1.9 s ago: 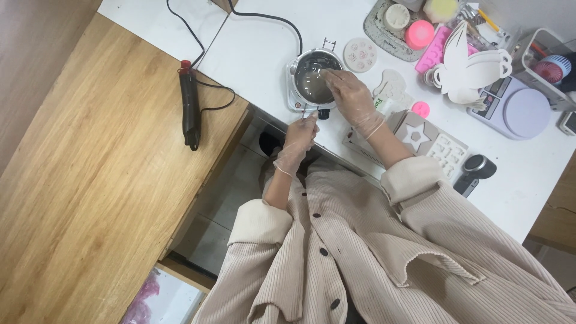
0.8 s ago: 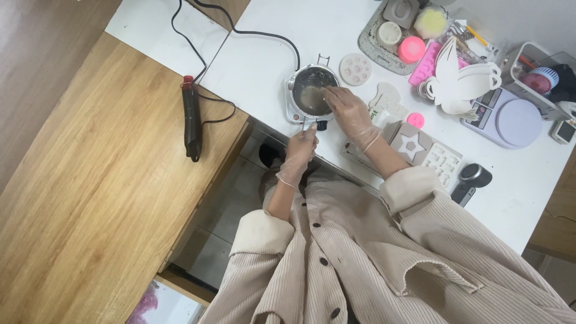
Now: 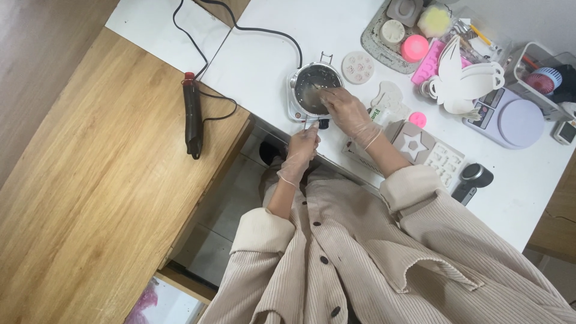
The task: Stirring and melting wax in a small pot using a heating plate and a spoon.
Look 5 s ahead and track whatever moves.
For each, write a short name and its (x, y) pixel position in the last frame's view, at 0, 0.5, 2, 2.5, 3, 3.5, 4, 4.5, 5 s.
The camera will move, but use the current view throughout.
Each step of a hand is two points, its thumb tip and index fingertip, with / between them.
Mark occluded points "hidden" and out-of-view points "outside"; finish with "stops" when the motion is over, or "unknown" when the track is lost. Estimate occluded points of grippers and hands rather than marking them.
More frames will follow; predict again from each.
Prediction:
small steel melting pot: (318, 89) (317, 90) (313, 98) (312, 98) (314, 97) (317, 102) (318, 113) (317, 115) (315, 106)
small gold spoon: (319, 89) (320, 90) (324, 92) (326, 95) (323, 101) (318, 97) (323, 98) (318, 100) (315, 102)
left hand: (317, 123)/(318, 140) (315, 124)/(317, 141) (325, 133)/(337, 145) (324, 133)/(336, 146) (327, 132)/(339, 140) (330, 132)/(341, 144) (334, 142)/(343, 149) (338, 145)/(342, 150) (341, 135)/(341, 133)
right hand: (323, 101)/(319, 93) (327, 97)/(323, 89) (328, 94)/(329, 89) (327, 93)/(330, 89) (323, 92)/(327, 95) (324, 87)/(327, 94) (327, 94)/(328, 100) (324, 97)/(325, 99) (320, 100)/(322, 102)

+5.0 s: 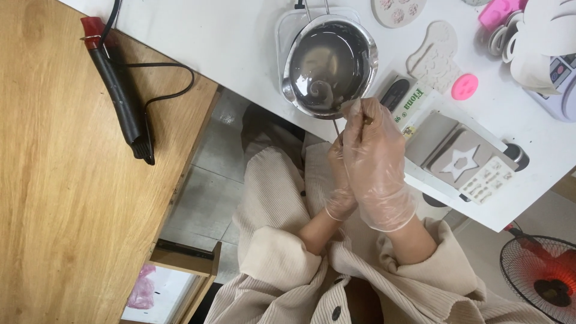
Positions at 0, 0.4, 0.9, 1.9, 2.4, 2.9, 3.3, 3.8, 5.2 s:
small gold spoon: (342, 108) (340, 111) (333, 115) (339, 110) (354, 103) (382, 84) (375, 78) (368, 72) (380, 68)
left hand: (371, 141)/(368, 124) (370, 147)/(362, 118) (337, 130)/(341, 130) (374, 156)/(367, 132) (354, 133)/(364, 140) (349, 124)/(361, 143) (352, 123)/(363, 141) stops
right hand: (353, 108)/(356, 111) (350, 114)/(349, 117) (338, 116)/(336, 122) (357, 96)/(348, 109) (383, 87)/(364, 94) (398, 64)/(378, 78) (375, 57)/(372, 68) (361, 49)/(364, 61) (385, 42)/(376, 58)

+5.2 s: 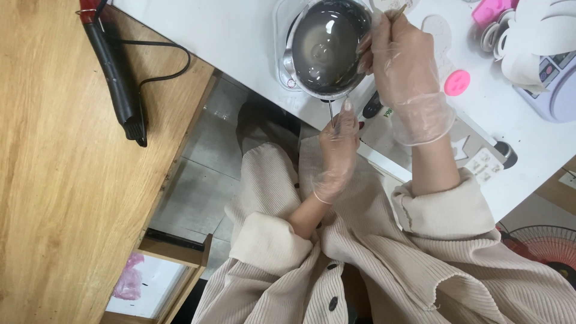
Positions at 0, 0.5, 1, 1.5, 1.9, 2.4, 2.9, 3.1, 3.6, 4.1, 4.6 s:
small steel melting pot: (331, 47) (332, 44) (336, 44) (331, 36) (339, 11) outside outside outside outside outside outside
small gold spoon: (373, 45) (371, 51) (364, 50) (375, 20) (378, 31) (381, 32) (375, 56) (360, 74) (373, 38) (377, 47) (362, 70)
left hand: (349, 105)/(358, 127) (348, 104)/(357, 125) (353, 106)/(361, 130) (348, 98)/(357, 123) (352, 86)/(364, 108) (357, 83)/(374, 91) (363, 74)/(377, 80) (360, 74)/(379, 78) (366, 77)/(383, 82) (367, 73)/(385, 77) (366, 70)/(387, 82)
right hand: (378, 17)/(370, 37) (399, 3)/(387, 27) outside/(376, 23) (419, 4)/(403, 9) (407, 39)/(404, 32) (401, 30)/(413, 19) (393, 57)/(401, 41) (379, 73)/(381, 63) (387, 45)/(392, 34) (394, 49)/(404, 39) (377, 61)/(382, 55)

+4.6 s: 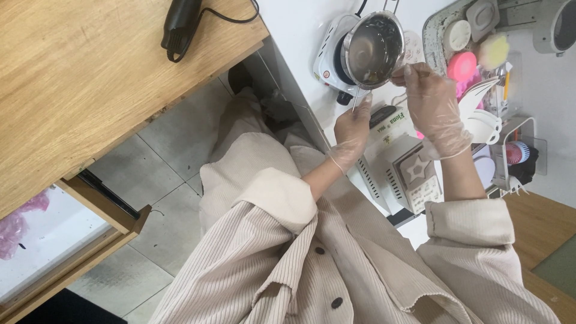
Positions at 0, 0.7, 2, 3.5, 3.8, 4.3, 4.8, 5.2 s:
small steel melting pot: (373, 50) (369, 49) (374, 42) (374, 42) (374, 42) (374, 42) (374, 42) (383, 39)
small gold spoon: (389, 77) (392, 72) (408, 76) (432, 61) (430, 67) (422, 70) (439, 52) (435, 51)
wooden drawer with white bottom: (54, 239) (54, 239) (54, 239) (46, 223) (35, 221) (78, 191) stops
left hand: (370, 97)/(371, 118) (365, 96)/(367, 115) (326, 72)/(315, 81) (46, 209)/(72, 197) (26, 181)/(56, 172) (203, 105)/(198, 109) (371, 84)/(360, 98) (374, 90)/(365, 98)
right hand: (406, 68)/(401, 74) (398, 72)/(400, 69) (437, 74)/(413, 76) (465, 43)/(438, 55) (462, 53)/(435, 64) (450, 59)/(423, 66) (462, 48)/(437, 49) (456, 43)/(428, 52)

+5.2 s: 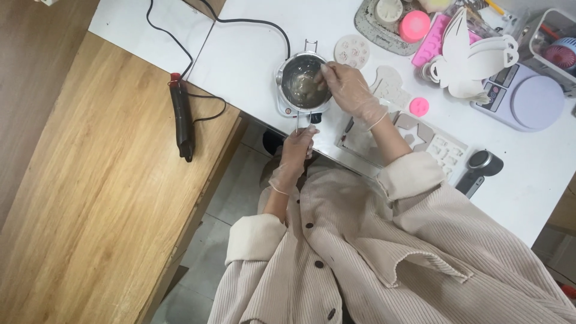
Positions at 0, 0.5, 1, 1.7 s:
small gold spoon: (320, 78) (313, 79) (328, 80) (318, 93)
left hand: (313, 126)/(318, 132) (299, 134)/(279, 130) (315, 202)/(288, 227) (294, 127)/(269, 110)
right hand: (324, 65)/(320, 80) (329, 64)/(324, 75) (357, 71)/(341, 75) (344, 91)/(328, 90)

